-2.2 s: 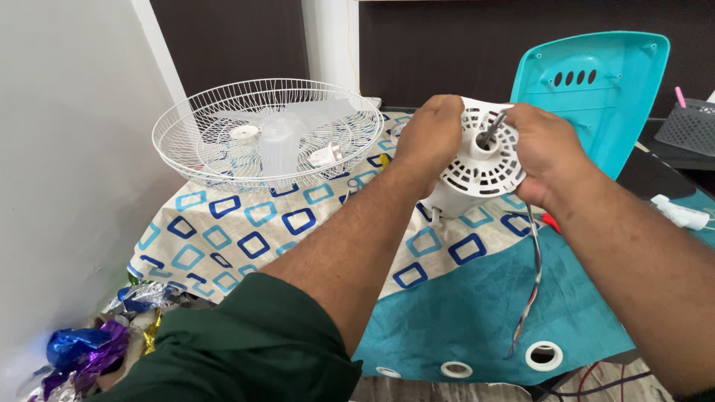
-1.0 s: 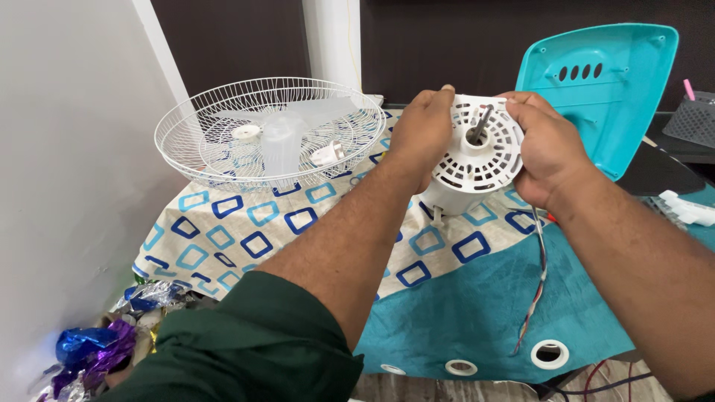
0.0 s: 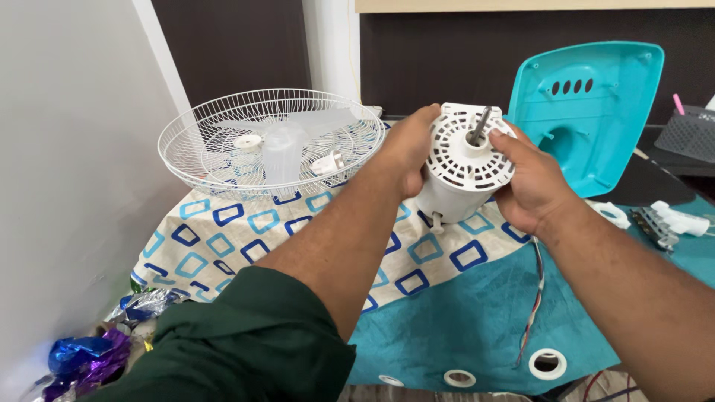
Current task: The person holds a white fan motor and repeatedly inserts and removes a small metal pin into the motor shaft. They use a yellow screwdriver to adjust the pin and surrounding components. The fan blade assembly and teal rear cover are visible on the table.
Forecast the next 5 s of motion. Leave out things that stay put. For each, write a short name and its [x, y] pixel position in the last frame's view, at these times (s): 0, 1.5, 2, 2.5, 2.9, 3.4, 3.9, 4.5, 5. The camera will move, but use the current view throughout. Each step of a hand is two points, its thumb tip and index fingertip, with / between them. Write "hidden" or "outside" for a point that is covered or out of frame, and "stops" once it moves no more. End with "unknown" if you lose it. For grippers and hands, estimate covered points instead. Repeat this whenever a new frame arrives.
white fan motor: [466, 165] [463, 159] [465, 160] [473, 172] [499, 199] [505, 198] [451, 180] stops
left hand: [436, 106]/[457, 120] [441, 158]/[439, 130] [441, 158]/[436, 133] [425, 150]/[448, 170] [445, 171]/[483, 174] [487, 166]/[511, 188] [451, 148]/[459, 177] [446, 142]/[427, 181] [369, 188]/[366, 192]
right hand: [495, 132]/[477, 116] [493, 158]/[476, 132] [492, 162]/[481, 128] [524, 152]/[474, 153] [569, 161]/[503, 153] [593, 193]/[524, 176] [505, 188]/[476, 194] [492, 199]/[480, 206] [498, 205]/[493, 213]

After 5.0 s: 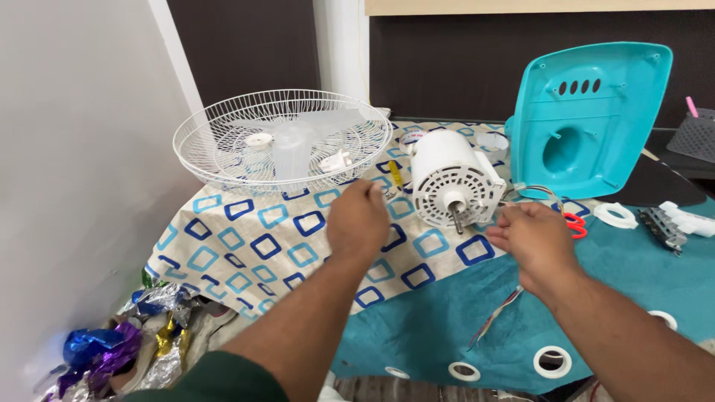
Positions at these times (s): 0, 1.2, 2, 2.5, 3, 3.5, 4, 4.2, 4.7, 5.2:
small metal screws: hidden hidden hidden [463, 279] [516, 268] [505, 267] [500, 261] [497, 258] [495, 256] [504, 264]
left hand: [377, 186]/[375, 191] [392, 195]/[390, 188] [401, 189]/[399, 189] [448, 255]/[444, 252] [388, 203]/[383, 194] [392, 201]/[392, 196] [394, 215]/[388, 203] [399, 215]/[390, 198] [489, 228]/[487, 220] [472, 236]/[478, 227]
right hand: [505, 207]/[500, 215] [591, 201]/[527, 217] [544, 221]/[483, 242] [509, 240]/[453, 258] [576, 221]/[505, 244] [556, 222]/[489, 244] [549, 215]/[487, 237] [545, 215]/[484, 235] [539, 214]/[481, 233] [537, 230]/[488, 242]

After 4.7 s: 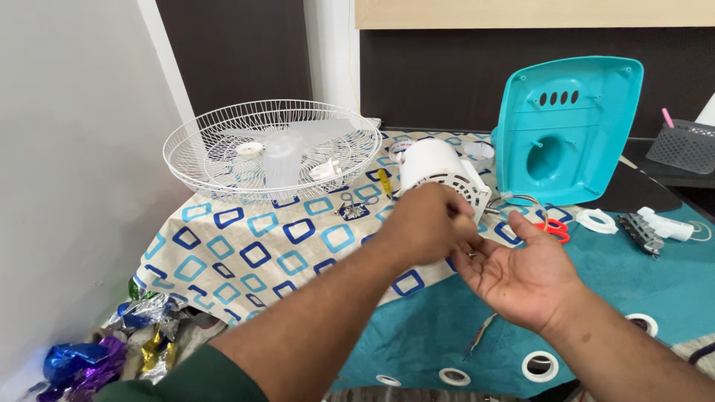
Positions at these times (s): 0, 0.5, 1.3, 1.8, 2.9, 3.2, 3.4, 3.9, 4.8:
white fan motor: [439, 176] [439, 176] [439, 176] [439, 176] [439, 176] [442, 179] [442, 178] [431, 164] [451, 190]
small metal screws: [473, 254] [482, 262] [476, 252] [478, 261] [514, 230] [522, 224] [526, 224] [538, 215] [491, 140]
left hand: [466, 226]/[463, 219] [449, 235]/[455, 226] [456, 253]/[456, 233] [461, 255]/[456, 248] [449, 245]/[445, 235] [437, 237]/[455, 222] [437, 217]/[456, 212] [448, 89]/[442, 103] [466, 111]/[458, 121]
right hand: [512, 212]/[459, 231] [511, 227]/[466, 240] [503, 214]/[450, 231] [510, 214]/[450, 245] [501, 216]/[504, 230] [531, 218]/[517, 232] [537, 219]/[522, 233] [547, 210]/[539, 225] [496, 140]/[490, 153]

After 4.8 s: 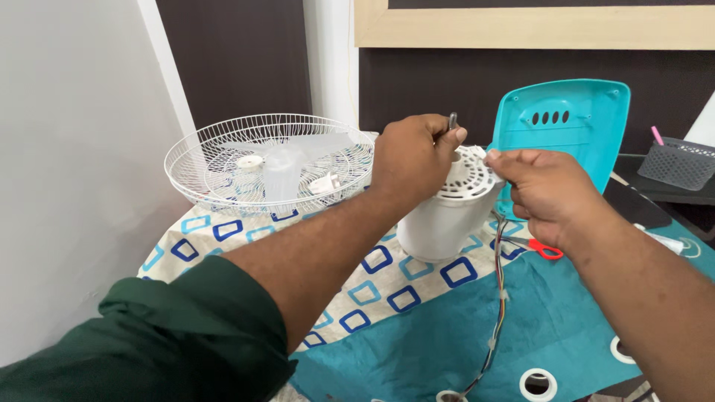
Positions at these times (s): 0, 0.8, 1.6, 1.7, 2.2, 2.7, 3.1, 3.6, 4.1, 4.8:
white fan motor: [449, 204] [448, 209] [447, 210] [447, 210] [443, 218] [451, 208] [454, 204] [456, 205] [455, 212] [451, 202]
left hand: [463, 129]/[456, 138] [472, 137]/[466, 145] [473, 138]/[465, 142] [472, 138]/[465, 143] [480, 141]/[463, 152] [481, 139]/[473, 140] [481, 137]/[476, 136] [480, 137]/[476, 136] [480, 142]/[477, 145] [488, 131]/[480, 133]
right hand: [492, 157]/[487, 169] [479, 166]/[474, 168] [473, 173]/[467, 177] [471, 176]/[473, 178] [472, 172]/[470, 176] [475, 171]/[476, 172] [482, 168]/[488, 169] [493, 161]/[500, 164] [495, 159]/[501, 161] [482, 168]/[485, 171]

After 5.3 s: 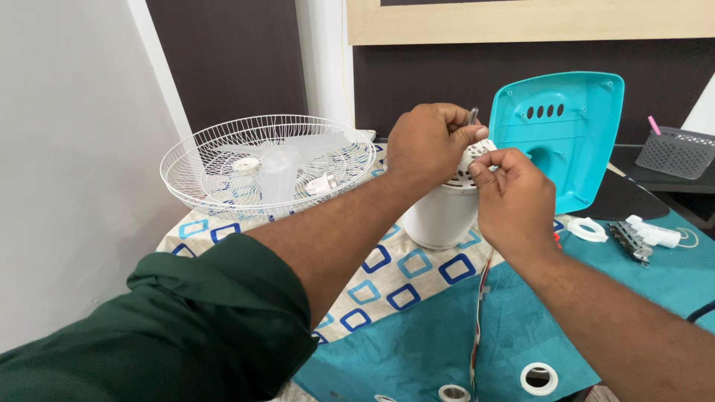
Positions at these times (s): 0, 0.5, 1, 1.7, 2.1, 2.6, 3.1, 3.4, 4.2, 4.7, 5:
right hand: [472, 167]/[479, 169] [474, 169]/[480, 169] [468, 181]/[471, 179] [468, 183]/[464, 186] [466, 185]/[467, 187] [466, 184]/[467, 187] [470, 178]/[476, 182] [470, 182]/[475, 180] [468, 183]/[475, 183] [478, 177]/[482, 176] [480, 178]/[482, 174]

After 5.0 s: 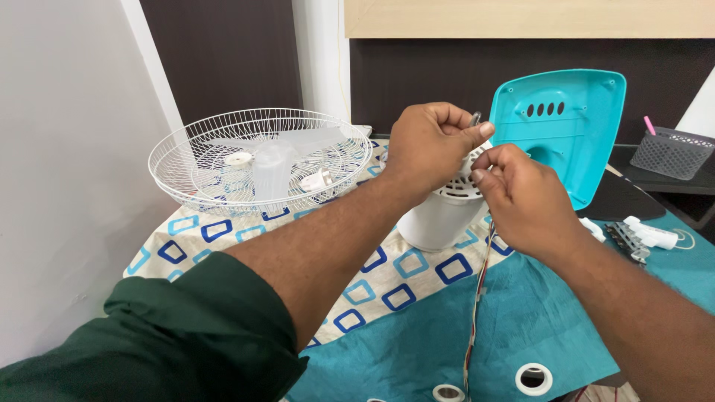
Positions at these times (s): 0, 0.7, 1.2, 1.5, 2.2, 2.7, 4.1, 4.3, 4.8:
left hand: [490, 129]/[475, 134] [477, 151]/[466, 152] [485, 153]/[472, 156] [489, 151]/[473, 155] [501, 151]/[483, 155] [494, 155]/[472, 152] [484, 161]/[477, 159] [486, 160]/[477, 159] [487, 160]/[479, 153]
right hand: [479, 175]/[480, 171] [469, 200]/[477, 195] [466, 208]/[472, 204] [464, 205]/[471, 202] [468, 201]/[471, 196] [471, 207]/[475, 200] [478, 188]/[484, 188] [475, 189]/[482, 189] [487, 190]/[486, 189]

